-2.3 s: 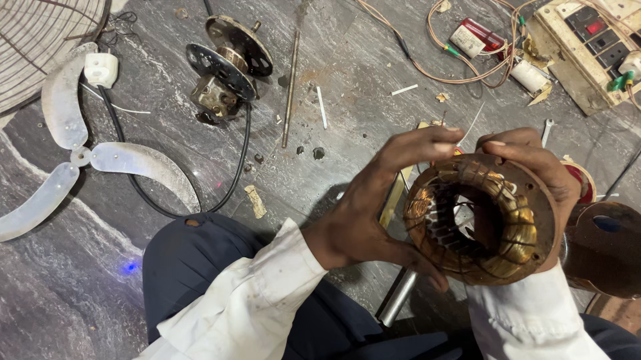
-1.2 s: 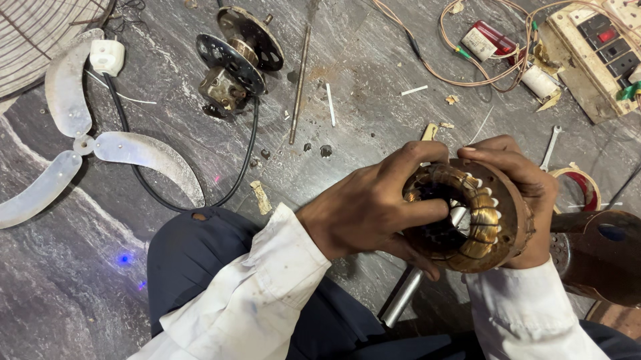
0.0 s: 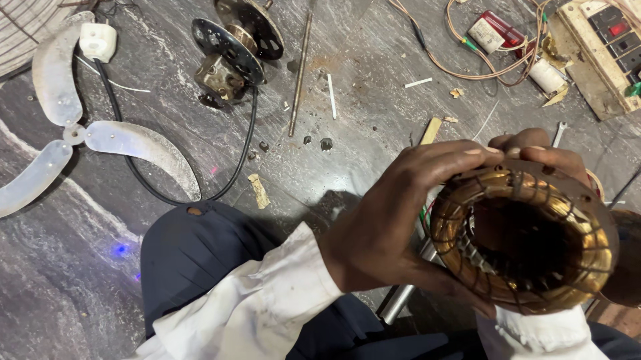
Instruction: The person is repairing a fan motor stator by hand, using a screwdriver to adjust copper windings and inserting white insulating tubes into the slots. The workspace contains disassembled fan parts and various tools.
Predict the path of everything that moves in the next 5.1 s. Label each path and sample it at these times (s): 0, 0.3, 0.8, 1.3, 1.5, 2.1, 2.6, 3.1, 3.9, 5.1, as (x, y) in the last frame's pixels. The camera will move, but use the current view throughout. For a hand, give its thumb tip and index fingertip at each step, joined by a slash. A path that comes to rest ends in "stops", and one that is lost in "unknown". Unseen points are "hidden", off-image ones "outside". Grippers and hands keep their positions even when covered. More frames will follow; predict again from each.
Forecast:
copper-wound fan motor stator: (521, 238) (524, 243) (524, 253) (518, 255) (514, 244) (397, 153) (397, 153) (394, 155) (397, 148) (448, 202)
left hand: (475, 312)/(461, 169) (478, 317)/(477, 177) (464, 323)/(472, 182) (461, 331)/(468, 189) (468, 322)/(464, 161) (338, 125)/(383, 120) (337, 116)/(397, 111) (326, 115)/(396, 116) (346, 121)/(409, 104) (452, 279)/(396, 170)
right hand: (542, 221)/(530, 155) (541, 219)/(539, 160) (531, 211)/(534, 170) (540, 196)/(537, 170) (528, 199)/(527, 185) (452, 176)/(452, 156) (449, 190)/(458, 181) (451, 202)/(458, 192) (408, 222)/(410, 176) (450, 182)/(446, 153)

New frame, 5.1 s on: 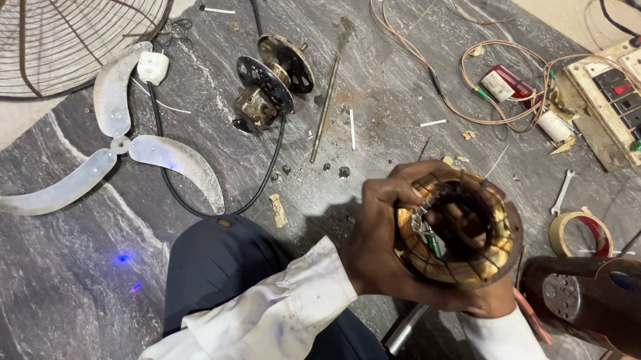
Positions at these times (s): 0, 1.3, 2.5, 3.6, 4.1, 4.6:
copper-wound fan motor stator: (460, 228) (385, 163) (372, 137) (388, 151) (381, 145) (372, 148)
green-handled screwdriver: (432, 241) (432, 241) (427, 215) (419, 205) (410, 206) (406, 203)
left hand: (464, 299)/(415, 194) (377, 184)/(379, 131) (331, 112)/(375, 114) (356, 120)/(399, 124) (339, 115)/(389, 122) (324, 115)/(391, 128)
right hand: (462, 210)/(458, 183) (446, 201)/(444, 182) (425, 226)/(429, 199) (423, 220)/(427, 199) (413, 222)/(419, 198) (410, 220)/(416, 193)

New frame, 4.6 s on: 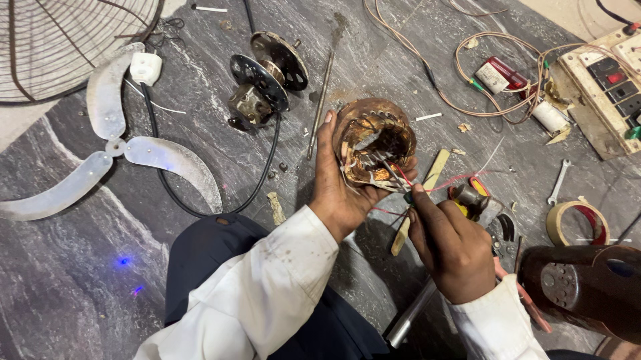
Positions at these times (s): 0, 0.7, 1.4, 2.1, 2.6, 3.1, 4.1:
copper-wound fan motor stator: (374, 143) (388, 137) (382, 135) (381, 134) (395, 143) (391, 139) (375, 130)
green-handled screwdriver: (409, 197) (413, 197) (406, 200) (410, 197) (410, 195) (413, 192) (492, 202)
left hand: (326, 111)/(392, 123) (351, 112)/(386, 114) (338, 108)/(386, 114) (338, 107)/(380, 110) (362, 120)/(388, 124) (353, 110)/(386, 116) (332, 101)/(378, 105)
right hand: (413, 213)/(419, 186) (418, 215)/(423, 189) (406, 211)/(412, 190) (412, 212)/(417, 192) (412, 208)/(419, 199) (417, 206)/(427, 202) (488, 200)/(493, 191)

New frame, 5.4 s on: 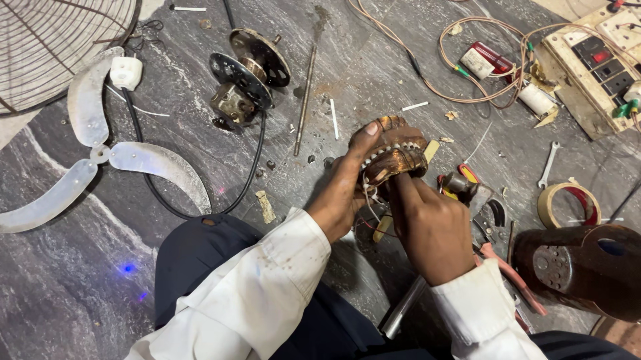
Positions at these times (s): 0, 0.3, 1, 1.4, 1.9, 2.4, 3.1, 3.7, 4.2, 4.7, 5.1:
copper-wound fan motor stator: (392, 155) (401, 165) (399, 167) (395, 158) (378, 149) (381, 149) (388, 152) (394, 154) stops
white insulating tube: hidden hidden hidden hidden (426, 171) (427, 183) (425, 189) (423, 194) hidden hidden hidden
left hand: (369, 131)/(393, 140) (386, 144)/(410, 155) (389, 147)/(402, 157) (371, 137)/(389, 146) (347, 117)/(382, 123) (352, 120)/(378, 128) (364, 123)/(385, 135) (370, 131)/(386, 137) (373, 128)/(382, 128) (372, 129)/(384, 132) (374, 128)/(390, 131)
right hand: (394, 197)/(399, 184) (390, 196)/(410, 205) (387, 194)/(407, 205) (393, 184)/(401, 183) (441, 172)/(438, 156) (439, 180)/(437, 169) (406, 188)/(400, 168) (399, 182)/(403, 174) (399, 187)/(396, 172) stops

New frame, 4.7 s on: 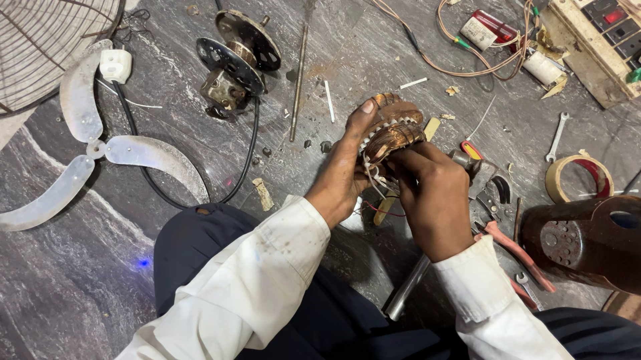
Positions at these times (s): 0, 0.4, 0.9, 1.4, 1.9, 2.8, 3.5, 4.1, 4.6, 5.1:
left hand: (364, 110)/(381, 113) (366, 109)/(386, 112) (366, 110)/(383, 117) (367, 107)/(391, 113) (368, 107)/(392, 117) (375, 108)/(391, 116) (378, 105)/(387, 116) (379, 107)/(390, 118) (380, 108)/(399, 122) (382, 107)/(392, 116)
right hand: (397, 170)/(392, 155) (399, 173)/(392, 155) (402, 177)/(390, 159) (406, 182)/(389, 159) (405, 184)/(387, 160) (395, 173)/(394, 157) (399, 171)/(399, 156) (397, 175)/(397, 163) (399, 187)/(388, 166) (404, 188)/(392, 168)

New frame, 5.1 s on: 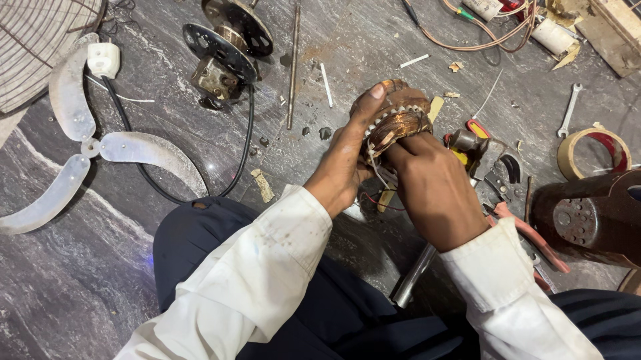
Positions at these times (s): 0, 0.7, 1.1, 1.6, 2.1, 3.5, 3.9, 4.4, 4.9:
left hand: (375, 91)/(390, 99) (372, 93)/(391, 103) (371, 91)/(410, 105) (364, 89)/(398, 104) (369, 90)/(395, 101) (365, 89)/(393, 100) (370, 87)/(389, 94) (371, 86)/(392, 98) (371, 89)/(388, 103)
right hand: (404, 175)/(390, 155) (400, 174)/(390, 157) (395, 165)/(396, 154) (401, 169)/(387, 144) (399, 164)/(389, 145) (394, 160)/(388, 143) (393, 161)/(389, 145) (391, 164)/(389, 149) (389, 166)/(386, 151)

